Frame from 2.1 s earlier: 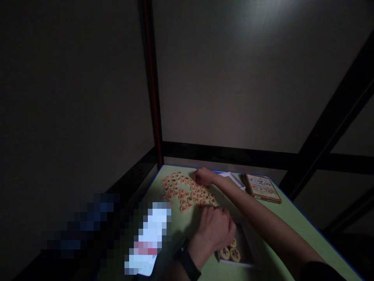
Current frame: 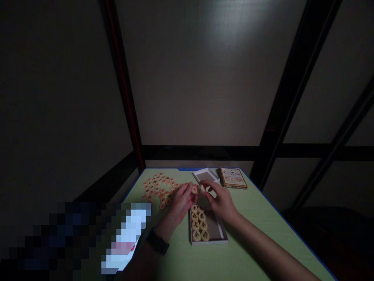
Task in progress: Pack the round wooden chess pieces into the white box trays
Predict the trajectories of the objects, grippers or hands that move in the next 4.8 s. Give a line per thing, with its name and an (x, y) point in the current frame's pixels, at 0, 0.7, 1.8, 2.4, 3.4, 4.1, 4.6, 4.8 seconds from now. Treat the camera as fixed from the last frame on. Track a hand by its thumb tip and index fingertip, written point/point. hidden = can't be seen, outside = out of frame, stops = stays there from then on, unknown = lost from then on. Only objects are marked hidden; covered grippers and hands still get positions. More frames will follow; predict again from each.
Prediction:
round wooden chess piece: (203, 188) (198, 195) (209, 212) (206, 212) hidden hidden hidden hidden
round wooden chess piece: (195, 190) hidden (193, 193) (194, 193) (202, 196) (207, 209) stops
left hand: (195, 184)/(195, 188) (196, 185)/(195, 196) (195, 183)/(195, 195) (195, 184)/(196, 196) (198, 186)/(198, 202) (196, 195)/(197, 204) (196, 194)/(196, 202) (197, 195)/(197, 201)
right hand: (202, 192)/(199, 184) (198, 199)/(194, 191) (214, 216)/(209, 216) (213, 210)/(207, 209) (206, 200)/(205, 198) (212, 212)/(209, 215) (210, 208)/(208, 210) (210, 204)/(210, 208)

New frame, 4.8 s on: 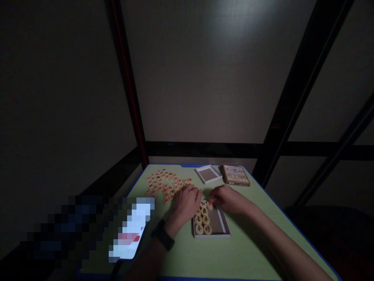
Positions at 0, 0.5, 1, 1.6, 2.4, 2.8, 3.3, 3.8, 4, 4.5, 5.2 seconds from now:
round wooden chess piece: hidden hidden hidden hidden hidden (158, 170) (204, 181) (217, 190) (216, 197) (214, 207) hidden
left hand: (199, 191)/(199, 197) (204, 193)/(204, 199) (204, 198)/(205, 206) (205, 198)/(205, 205) (194, 190)/(198, 197) (183, 181)/(191, 185) (200, 178)/(202, 181) (201, 177)/(201, 188) (198, 178)/(198, 193) (201, 180)/(200, 197) (202, 181)/(202, 197)
right hand: (213, 200)/(213, 204) (201, 179)/(197, 182) (169, 180)/(172, 177) (172, 176)/(169, 177) (154, 175)/(150, 176) (159, 172)/(157, 172) (203, 184)/(200, 180) (215, 193)/(213, 188) (216, 202)/(211, 200) (218, 210)/(216, 209) (220, 207)/(216, 208)

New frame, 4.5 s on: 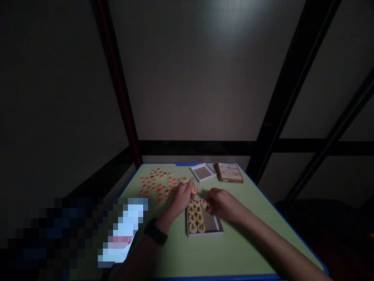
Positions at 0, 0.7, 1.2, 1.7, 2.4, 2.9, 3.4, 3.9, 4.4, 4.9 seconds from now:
round wooden chess piece: (194, 190) (195, 191) (199, 193) (210, 201) stops
left hand: (195, 178)/(195, 195) (196, 180)/(196, 196) (199, 182)/(199, 194) (194, 186)/(200, 192) (192, 186)/(197, 193) (189, 185)/(191, 190) (169, 178)/(174, 178) (167, 178)/(172, 178) (179, 177)/(184, 175) (184, 180)/(188, 178)
right hand: (213, 207)/(211, 207) (214, 205)/(210, 206) (202, 200)/(198, 190) (214, 204)/(212, 204) (213, 204)/(206, 200) (217, 197)/(207, 193) (215, 196)/(209, 196) stops

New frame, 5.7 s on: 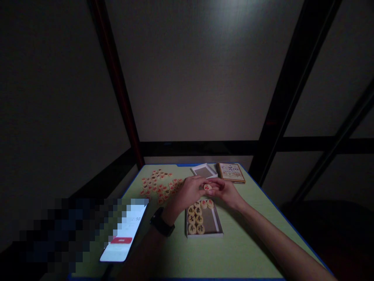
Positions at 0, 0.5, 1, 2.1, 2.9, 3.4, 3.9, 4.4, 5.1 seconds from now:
round wooden chess piece: (207, 187) (210, 187) (207, 204) hidden hidden hidden hidden hidden hidden
round wooden chess piece: hidden (200, 183) (196, 182) (206, 190) (202, 207) (204, 208) stops
left hand: (209, 190)/(212, 186) (203, 189)/(201, 181) (199, 186)/(197, 179) (205, 191)/(208, 190) (192, 179)/(195, 182) stops
right hand: (207, 193)/(205, 182) (206, 194)/(206, 186) (208, 209)/(206, 205) (207, 194)/(202, 188) (208, 213)/(205, 214) (209, 214)/(205, 213) (213, 212)/(205, 212) (209, 213)/(206, 209) (209, 214)/(205, 209)

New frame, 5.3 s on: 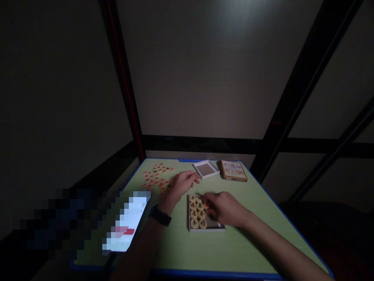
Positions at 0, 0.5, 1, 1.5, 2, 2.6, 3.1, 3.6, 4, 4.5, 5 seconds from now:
round wooden chess piece: hidden hidden hidden hidden hidden hidden hidden hidden (200, 175) (203, 184) (210, 181)
left hand: (197, 176)/(200, 179) (198, 183)/(199, 188) (183, 185)/(186, 185) (196, 189)/(192, 191) (206, 200)/(204, 197) (215, 211)/(212, 209) (221, 218)/(215, 217) (217, 210)/(213, 212) (191, 173)/(192, 180) (203, 178)/(202, 181) (203, 182)/(204, 180)
right hand: (209, 210)/(206, 205) (210, 193)/(213, 196) (205, 178)/(202, 181) (174, 172)/(171, 172) (177, 176)/(174, 179) (179, 182)/(173, 185) (187, 185)/(182, 189) (181, 187)/(177, 189) (202, 178)/(197, 175) (207, 188)/(201, 181) (210, 183)/(206, 177)

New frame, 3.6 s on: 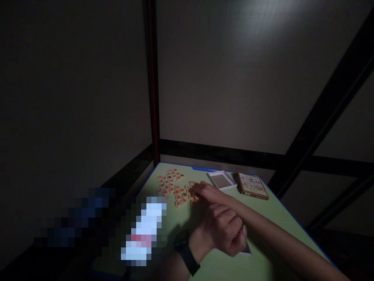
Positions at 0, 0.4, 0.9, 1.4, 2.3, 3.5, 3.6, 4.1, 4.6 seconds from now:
round wooden chess piece: hidden (220, 187) (226, 198) (234, 196) hidden hidden hidden hidden hidden
round wooden chess piece: hidden hidden hidden (223, 195) (226, 200) (231, 220) hidden hidden hidden
left hand: (243, 231)/(237, 232) (210, 184)/(211, 191) (227, 192)/(223, 194) (227, 196)/(225, 194) (229, 197)/(226, 194) (216, 192)/(217, 196) (216, 193)/(218, 197) (218, 195)/(219, 198) (218, 196)/(219, 199)
right hand: (196, 197)/(192, 198) (222, 191)/(216, 186) (229, 203)/(223, 195) (234, 199)/(229, 191) (227, 206)/(228, 198) (240, 229)/(233, 224) (246, 228)/(239, 223) (236, 223)/(231, 221) (238, 226)/(234, 225)

